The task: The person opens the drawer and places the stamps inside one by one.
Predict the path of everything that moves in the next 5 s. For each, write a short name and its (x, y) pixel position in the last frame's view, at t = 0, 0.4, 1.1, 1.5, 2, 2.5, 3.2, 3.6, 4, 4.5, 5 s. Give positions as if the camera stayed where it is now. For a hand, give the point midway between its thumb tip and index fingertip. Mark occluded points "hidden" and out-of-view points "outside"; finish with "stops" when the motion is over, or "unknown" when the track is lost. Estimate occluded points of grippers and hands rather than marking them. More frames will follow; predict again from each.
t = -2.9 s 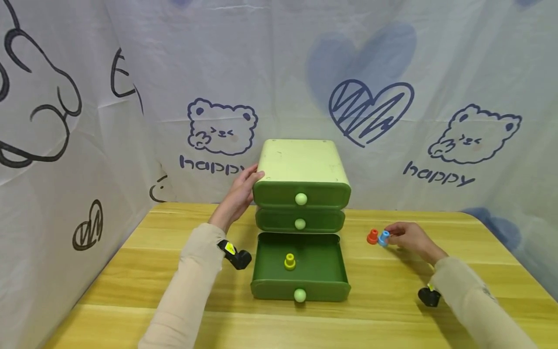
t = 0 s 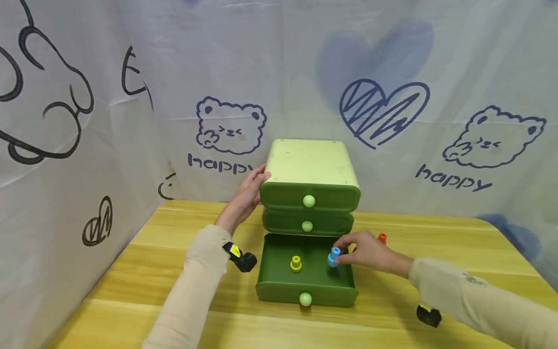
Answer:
blue stamp: (334, 257) (323, 264) (312, 268) stops
right hand: (328, 252) (318, 261) (309, 266) (308, 265) (311, 258) (347, 238) (380, 228) (376, 234) (373, 236) stops

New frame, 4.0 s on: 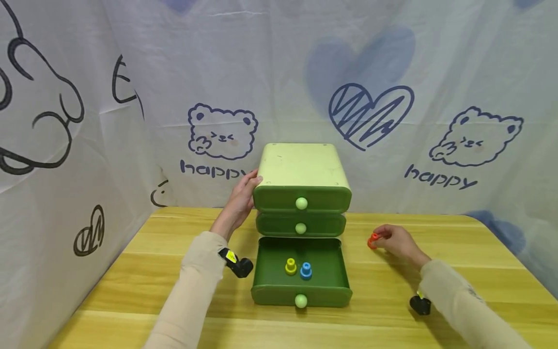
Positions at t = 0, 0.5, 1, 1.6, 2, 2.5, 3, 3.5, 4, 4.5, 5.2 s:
red stamp: (373, 240) (373, 242) (372, 242) (361, 243) (358, 243) (351, 247) (344, 251) (331, 259) (322, 264) (312, 264) (309, 264)
right hand: (366, 236) (365, 238) (363, 238) (354, 239) (350, 240) (344, 243) (337, 247) (328, 255) (319, 262) (309, 261) (307, 261)

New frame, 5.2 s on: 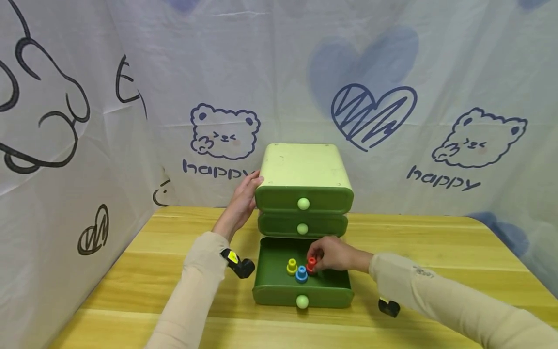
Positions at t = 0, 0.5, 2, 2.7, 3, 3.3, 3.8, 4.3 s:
green drawer with round knob: (303, 282) (303, 282) (302, 282) (302, 273) (303, 266) (302, 260) (302, 251) (302, 248)
right hand: (308, 262) (308, 260) (300, 302) (294, 288) (296, 276) (298, 269) (297, 255) (296, 251)

